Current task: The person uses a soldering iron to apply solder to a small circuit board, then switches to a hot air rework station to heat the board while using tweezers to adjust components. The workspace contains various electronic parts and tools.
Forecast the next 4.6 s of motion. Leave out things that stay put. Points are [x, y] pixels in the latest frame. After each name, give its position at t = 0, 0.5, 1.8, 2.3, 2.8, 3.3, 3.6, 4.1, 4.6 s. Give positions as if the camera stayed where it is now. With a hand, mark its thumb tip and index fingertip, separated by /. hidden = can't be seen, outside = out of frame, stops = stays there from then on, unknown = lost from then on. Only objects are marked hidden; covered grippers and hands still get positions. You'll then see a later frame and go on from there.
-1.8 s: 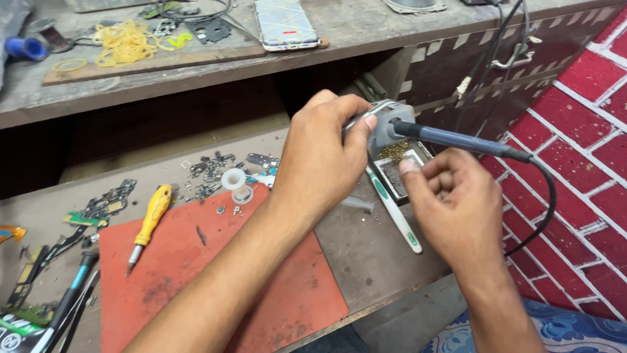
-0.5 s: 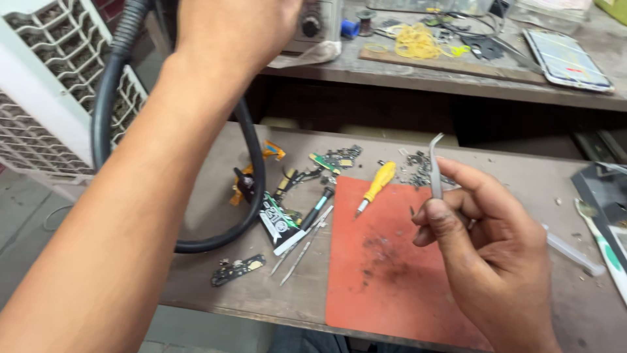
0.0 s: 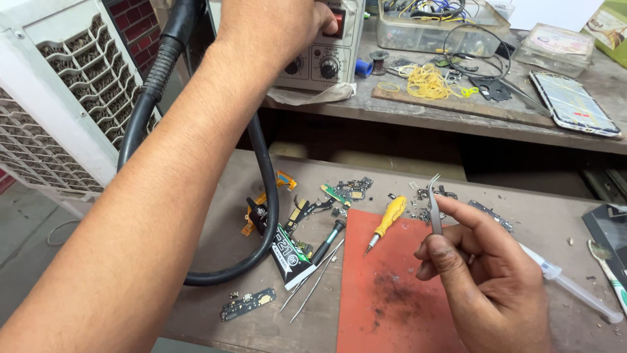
curved metal tweezers: [435, 218] [448, 220] outside outside outside [556, 145] [588, 156] [594, 204] [616, 257]
black hot air gun with hose: [182, 20] hidden [187, 4] outside [275, 25] [458, 106] [552, 133] [527, 136] [477, 166]
left hand: [331, 19]/[318, 17] [222, 10]/outside [188, 28]/[159, 13] outside outside [409, 97]/[443, 70] [538, 97]/[548, 77] [546, 219]/[510, 95] [500, 202]/[485, 123]
right hand: [437, 246]/[438, 204] [448, 248]/[453, 204] [271, 7]/[279, 9] [264, 10]/[271, 12] outside [453, 149]/[477, 98] [512, 154]/[527, 135] [513, 162]/[510, 143] [598, 268]/[584, 223]

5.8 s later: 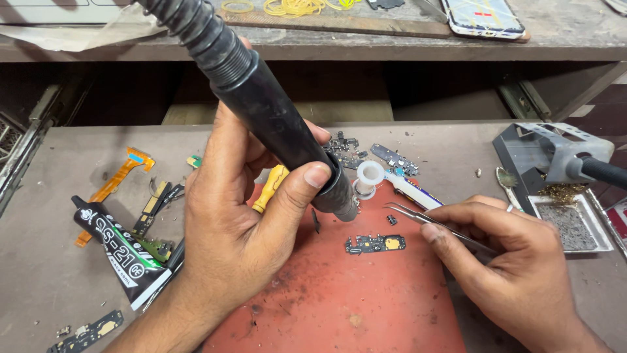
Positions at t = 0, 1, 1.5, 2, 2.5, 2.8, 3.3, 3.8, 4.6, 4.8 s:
curved metal tweezers: [446, 229] [404, 198] [401, 197] [400, 201] [402, 202] [402, 203] [406, 206] [456, 232] stops
black hot air gun with hose: [284, 130] [285, 132] [278, 132] [279, 130] [283, 132] [285, 133] [287, 138] [296, 141] [296, 149] [295, 149]
left hand: [316, 163]/[256, 60] [320, 168]/[280, 87] [314, 166]/[284, 95] [314, 166]/[259, 69] [315, 167]/[252, 65] [317, 170]/[249, 63] [318, 172]/[248, 66] [328, 177]/[256, 66] [332, 182]/[269, 70] [331, 182]/[269, 71]
right hand: [431, 232]/[431, 218] [418, 197]/[408, 190] [411, 197]/[402, 193] [411, 202]/[402, 195] [414, 203]/[406, 197] [413, 204]/[406, 198] [419, 207]/[412, 198] [474, 238]/[465, 221] [467, 242]/[463, 228] [471, 245]/[461, 231]

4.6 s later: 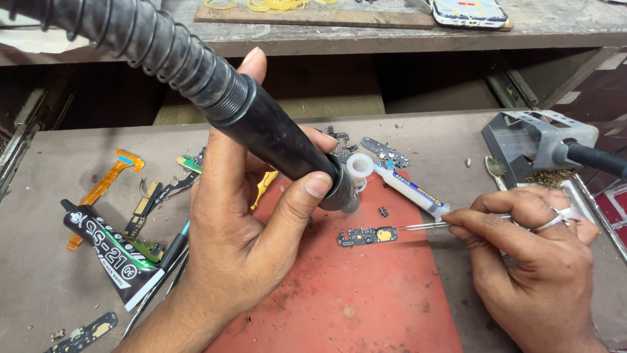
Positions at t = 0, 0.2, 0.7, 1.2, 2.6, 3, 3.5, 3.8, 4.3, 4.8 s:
curved metal tweezers: [446, 225] [446, 225] [444, 227] [447, 227] [441, 274] [441, 276] [440, 278] [439, 280] [442, 277] [442, 275]
left hand: [318, 175]/[248, 63] [318, 175]/[248, 63] [316, 173]/[245, 64] [318, 174]/[244, 65] [318, 180]/[249, 70] stops
right hand: [459, 230]/[455, 216] [463, 233]/[453, 219] [464, 235]/[451, 221] [462, 242]/[461, 224] [434, 283]/[438, 274] [436, 287]/[434, 277] [433, 282]/[444, 274] [429, 286]/[437, 279] [440, 296]/[439, 277] [440, 279]/[449, 267]

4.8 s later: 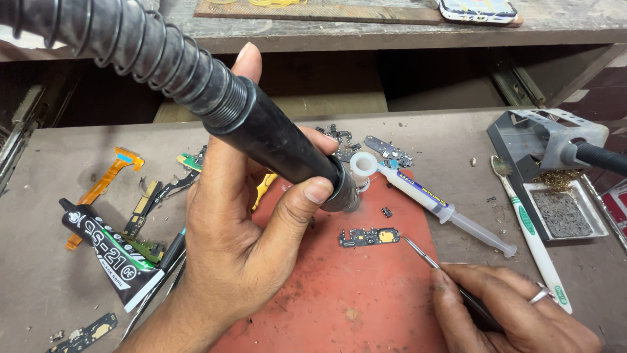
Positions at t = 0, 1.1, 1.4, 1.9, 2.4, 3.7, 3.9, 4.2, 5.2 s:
black hot air gun with hose: [276, 144] [275, 144] [275, 144] [276, 144] [276, 145] [309, 171] stops
left hand: [317, 177]/[248, 67] [319, 177]/[249, 67] [318, 176]/[247, 66] [318, 176]/[247, 65] [321, 178]/[239, 60] [347, 204]/[289, 89] stops

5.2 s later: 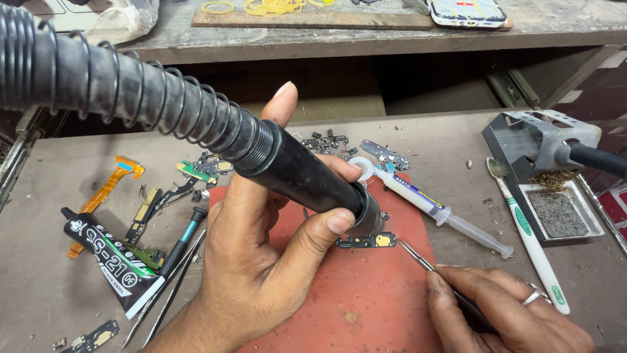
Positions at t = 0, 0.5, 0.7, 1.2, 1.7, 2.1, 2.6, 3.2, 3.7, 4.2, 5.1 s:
curved metal tweezers: [441, 277] [442, 277] [442, 277] [450, 276] [457, 282] [455, 281] [479, 245] [276, 111] [181, 106] [63, 229] [59, 228]
black hot air gun with hose: [304, 178] [305, 180] [305, 180] [318, 187] [292, 174] [302, 179] [305, 170] [134, 33] [81, 46] outside outside
left hand: [342, 210]/[285, 100] [345, 211]/[284, 100] [345, 213]/[284, 99] [353, 222]/[293, 107] [337, 205]/[267, 88] [344, 210]/[275, 93] [342, 203]/[281, 85] [168, 94]/outside outside outside outside
right hand: [439, 282]/[447, 273] [440, 282]/[446, 271] [440, 283]/[448, 273] [445, 279]/[456, 267] [449, 282]/[461, 276] [447, 281]/[460, 275] [486, 250]/[496, 233] [199, 156]/[189, 82] [146, 112]/[105, 53] [81, 152]/outside [66, 170]/outside

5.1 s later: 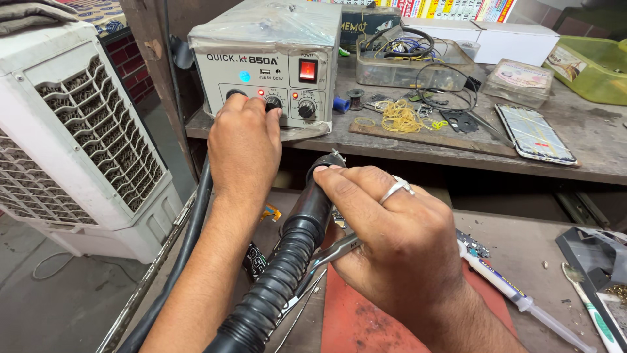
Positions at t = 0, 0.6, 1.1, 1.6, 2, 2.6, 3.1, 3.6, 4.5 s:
curved metal tweezers: [335, 251] [334, 254] [372, 266] [571, 293] [619, 299] outside [570, 352] outside outside
black hot air gun with hose: [312, 204] [312, 206] [343, 214] [504, 234] [549, 250] [554, 238] [547, 233] [539, 238] [532, 237]
left hand: [277, 111]/[262, 115] [275, 111]/[260, 116] [302, 173]/[303, 142] [498, 288]/[499, 185] [547, 298]/[558, 192] [563, 280]/[546, 186] [562, 281]/[540, 184] [550, 283]/[529, 190] [544, 280]/[524, 188]
right hand: [332, 220]/[323, 174] [333, 228]/[324, 177] [355, 237]/[358, 187] [490, 266]/[514, 228] [525, 277]/[547, 262] outside outside/[569, 348] outside outside

